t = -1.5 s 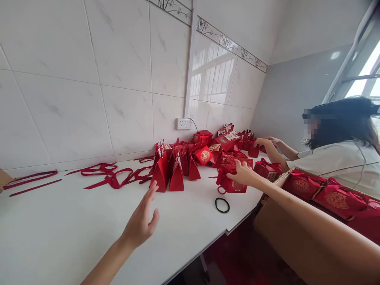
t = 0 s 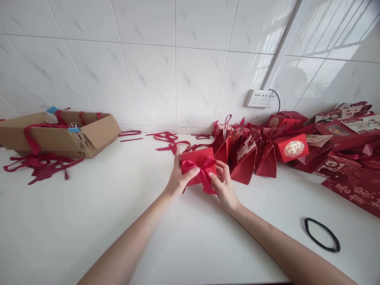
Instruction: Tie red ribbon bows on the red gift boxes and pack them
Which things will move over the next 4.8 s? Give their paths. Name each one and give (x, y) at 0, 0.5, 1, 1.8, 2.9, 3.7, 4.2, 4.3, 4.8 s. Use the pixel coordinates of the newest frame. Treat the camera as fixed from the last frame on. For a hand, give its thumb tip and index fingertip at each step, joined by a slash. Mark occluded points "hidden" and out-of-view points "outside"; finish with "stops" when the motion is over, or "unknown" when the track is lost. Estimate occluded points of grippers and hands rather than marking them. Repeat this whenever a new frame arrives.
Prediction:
red gift box with ribbon bow and cord handle: (198, 167) (198, 170) (200, 175) (204, 174) (204, 175) (202, 172) (200, 172) (200, 171) (196, 168)
left hand: (199, 166)/(178, 146) (200, 169)/(186, 150) (204, 175)/(194, 151) (194, 167)/(192, 172) (190, 167)/(191, 174) (203, 174)/(192, 154) (202, 174)/(193, 156) (202, 174)/(193, 157) (199, 168)/(188, 158)
right hand: (209, 171)/(213, 163) (207, 172)/(208, 165) (213, 172)/(211, 174) (217, 167)/(218, 177) (220, 163)/(222, 178) (208, 173)/(210, 174) (212, 172)/(218, 180) (212, 172)/(217, 178) (213, 178)/(211, 182)

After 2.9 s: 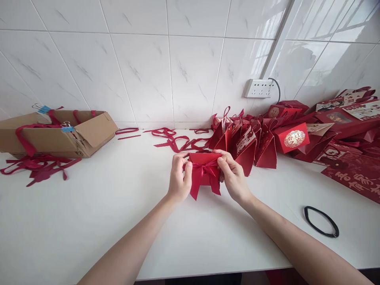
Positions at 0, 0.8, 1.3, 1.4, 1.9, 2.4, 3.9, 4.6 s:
red gift box with ribbon bow and cord handle: (204, 169) (201, 166) (199, 167) (199, 166) (195, 162) (195, 164) (203, 168) (218, 159)
left hand: (189, 162)/(190, 169) (203, 168)/(190, 148) (201, 169)/(192, 151) (201, 169)/(192, 152) (198, 162)/(186, 153) (199, 166)/(187, 153) (205, 172)/(191, 152) (180, 156)/(192, 164)
right hand: (219, 157)/(221, 172) (207, 167)/(210, 169) (211, 166)/(218, 174) (211, 166)/(216, 172) (212, 172)/(210, 176) (219, 171)/(221, 183) (212, 183)/(213, 143) (223, 154)/(207, 162)

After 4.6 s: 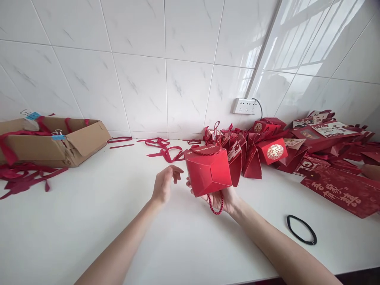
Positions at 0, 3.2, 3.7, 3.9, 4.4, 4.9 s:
red floral gift box with gold characters and strap handle: (341, 191) (341, 191) (341, 191) (337, 180) (334, 182) (275, 181)

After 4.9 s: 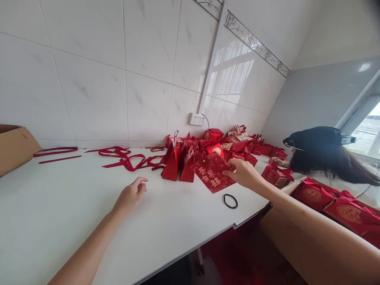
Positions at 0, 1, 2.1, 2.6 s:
red floral gift box with gold characters and strap handle: (214, 173) (147, 179) (153, 180) (153, 180)
left hand: (145, 184)/(146, 184) (182, 202)/(188, 198) outside/(235, 265) outside
right hand: (225, 171)/(228, 171) (157, 191)/(161, 195) (126, 273)/outside outside

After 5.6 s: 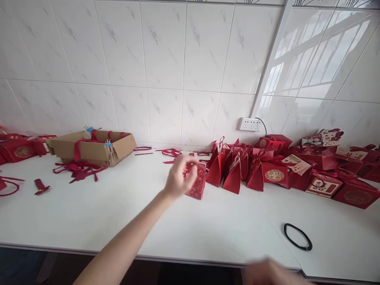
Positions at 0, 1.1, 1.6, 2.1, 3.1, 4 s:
red floral gift box with gold characters and strap handle: (194, 180) (193, 184) (221, 190) (205, 204) (200, 196) (202, 197)
left hand: (199, 174)/(202, 168) (193, 169)/(189, 172) (196, 170)/(199, 173) (198, 167)/(195, 174) (204, 173)/(204, 178) (201, 178)/(203, 175)

